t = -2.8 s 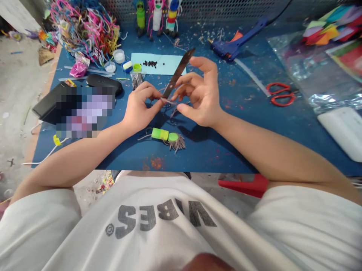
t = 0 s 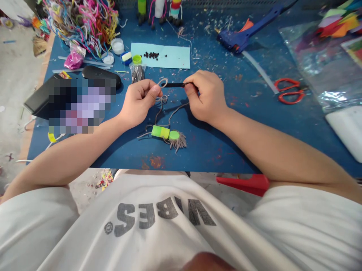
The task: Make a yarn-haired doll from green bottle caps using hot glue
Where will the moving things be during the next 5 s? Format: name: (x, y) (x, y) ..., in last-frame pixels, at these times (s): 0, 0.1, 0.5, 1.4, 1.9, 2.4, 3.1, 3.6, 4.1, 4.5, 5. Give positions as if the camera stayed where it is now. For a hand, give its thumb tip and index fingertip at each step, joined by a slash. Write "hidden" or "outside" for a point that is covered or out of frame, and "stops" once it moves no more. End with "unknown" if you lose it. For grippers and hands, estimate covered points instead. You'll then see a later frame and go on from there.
green bottle-cap doll with yarn hair: (166, 134) (166, 134) (166, 134) (166, 134) (167, 135) (161, 110) stops
flat dark metal blade: (180, 85) (180, 85) (174, 88) (187, 85) stops
long grey yarn strand: (161, 94) (162, 94) (168, 97) (172, 95) (183, 105) (173, 101) (161, 96) stops
left hand: (162, 86)/(157, 99) (165, 87)/(159, 101) (168, 93)/(156, 105) (170, 94)/(164, 101) (167, 140)/(173, 124) (164, 116)/(160, 107) (165, 116)/(160, 105) (164, 118)/(162, 107) (165, 116)/(160, 104) stops
right hand: (187, 86)/(181, 89) (184, 87)/(179, 90) (180, 84)/(176, 93) (174, 86)/(170, 93) (201, 96)/(195, 97) unknown

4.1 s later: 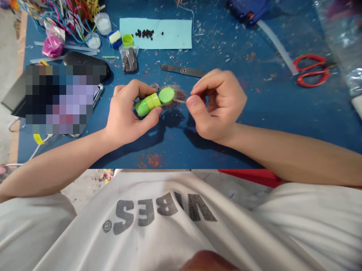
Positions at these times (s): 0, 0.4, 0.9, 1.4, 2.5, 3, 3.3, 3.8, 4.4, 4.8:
green bottle-cap doll with yarn hair: (156, 100) (156, 101) (157, 101) (159, 104) (164, 114) (170, 133) (164, 129) (169, 132) (166, 111) (166, 111)
long grey yarn strand: (154, 87) (154, 87) (154, 87) (154, 87) (154, 87) (154, 87) (163, 95) (164, 92) (173, 84) (156, 88)
left hand: (161, 110)/(154, 96) (162, 110)/(154, 97) (164, 112)/(155, 98) (162, 113)/(156, 102) (167, 128)/(164, 113) (170, 144)/(168, 129) (165, 149)/(162, 122) (168, 137)/(168, 127) (176, 91)/(176, 79) (156, 53)/(152, 64)
right hand: (184, 98)/(187, 98) (186, 103)/(170, 84) (178, 103)/(176, 72) (176, 113)/(170, 77) (202, 82)/(181, 75) (170, 127)/(166, 122) (176, 91)/(180, 93) (202, 50)/(195, 58) (170, 89)/(169, 83) (187, 58)/(185, 58)

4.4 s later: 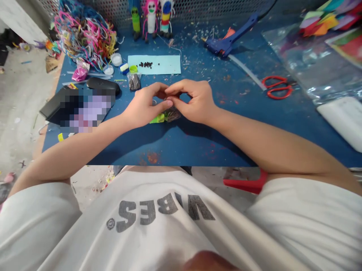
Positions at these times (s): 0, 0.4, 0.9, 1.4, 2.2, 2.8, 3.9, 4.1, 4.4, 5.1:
green bottle-cap doll with yarn hair: (163, 117) (163, 117) (159, 123) (157, 130) (161, 127) stops
long grey yarn strand: (166, 97) (156, 100) (152, 102) (154, 102) (160, 103) (163, 99) (166, 99) (165, 98) (161, 97) (155, 99)
left hand: (171, 103)/(170, 94) (156, 77)/(153, 84) (153, 72)/(151, 84) (153, 75)/(151, 85) (163, 89)/(160, 95) (167, 92)/(163, 98) (171, 93)/(167, 102) (168, 91)/(164, 101) (167, 86)/(161, 98) (154, 73)/(151, 92)
right hand: (165, 101)/(165, 97) (177, 80)/(177, 80) (162, 121)/(156, 121) (158, 133)/(153, 129) (200, 59)/(186, 65) (165, 94)/(171, 98) (169, 88)/(173, 95) (171, 87)/(174, 93) (177, 85)/(182, 81) (183, 85)/(183, 84)

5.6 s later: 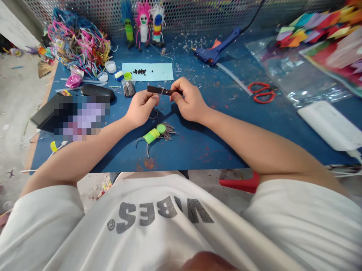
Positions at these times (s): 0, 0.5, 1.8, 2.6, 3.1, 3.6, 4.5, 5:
green bottle-cap doll with yarn hair: (156, 132) (156, 132) (156, 132) (165, 104) (182, 76) (181, 83) (178, 82) (178, 82)
flat dark metal blade: (164, 91) (179, 67) (175, 83) (193, 96) stops
long grey yarn strand: (154, 108) (155, 108) (149, 108) (139, 110) stops
blue hot glue gun: (214, 52) (214, 52) (214, 52) (209, 54) outside (226, 20) (221, 27) (217, 31)
left hand: (160, 95)/(153, 107) (156, 96)/(151, 106) (159, 107)/(156, 113) (156, 117)/(156, 125) (173, 77)/(167, 90) (172, 87)/(169, 93) (168, 86)/(167, 92) (168, 85)/(166, 92)
right hand: (167, 94)/(171, 97) (178, 84)/(181, 83) (173, 82)/(181, 92) (217, 48)/(217, 54) (227, 19)/outside (231, 29)/(231, 3) (233, 21)/(229, 8) (230, 27)/(226, 18)

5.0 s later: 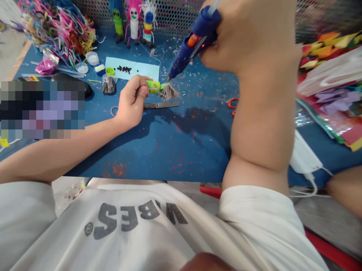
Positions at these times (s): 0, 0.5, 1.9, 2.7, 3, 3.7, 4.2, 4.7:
green bottle-cap doll with yarn hair: (157, 87) (158, 84) (134, 97) (136, 105) (137, 106) stops
blue hot glue gun: (196, 41) (198, 53) (192, 65) stops
left hand: (145, 89)/(146, 96) (149, 90)/(148, 95) (127, 117)/(129, 114) (127, 127)/(131, 121) (127, 129)/(131, 122) (128, 129)/(129, 124) (123, 123)/(126, 120) (123, 123)/(124, 122)
right hand: (210, 39)/(207, 30) (206, 61)/(203, 53) (114, 116)/(124, 119) (143, 111)/(146, 114) (142, 109)/(146, 113) (141, 109)/(147, 116) (149, 106)/(155, 111) (138, 111)/(148, 111)

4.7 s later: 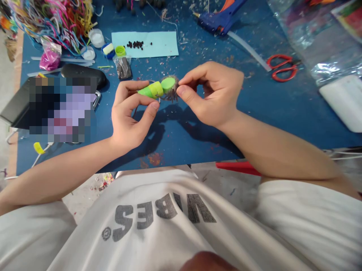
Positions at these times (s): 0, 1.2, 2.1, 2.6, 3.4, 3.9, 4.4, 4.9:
green bottle-cap doll with yarn hair: (159, 89) (161, 90) (164, 102) (170, 128) stops
long grey yarn strand: (150, 82) (150, 82) (150, 82) (150, 82) (151, 93) (149, 93) (155, 90) (164, 87)
left hand: (156, 107)/(151, 107) (160, 107)/(156, 108) (161, 110)/(154, 116) (167, 127)/(163, 120) (143, 83)/(144, 79) (145, 71)/(143, 72) (160, 69)/(154, 70) (171, 83)/(166, 78)
right hand: (174, 88)/(179, 88) (175, 88)/(178, 92) (222, 39)/(223, 45) (227, 8)/(214, 35) (197, 36)/(193, 54) (180, 60)/(191, 56) (157, 84)/(158, 79) (163, 72)/(167, 78)

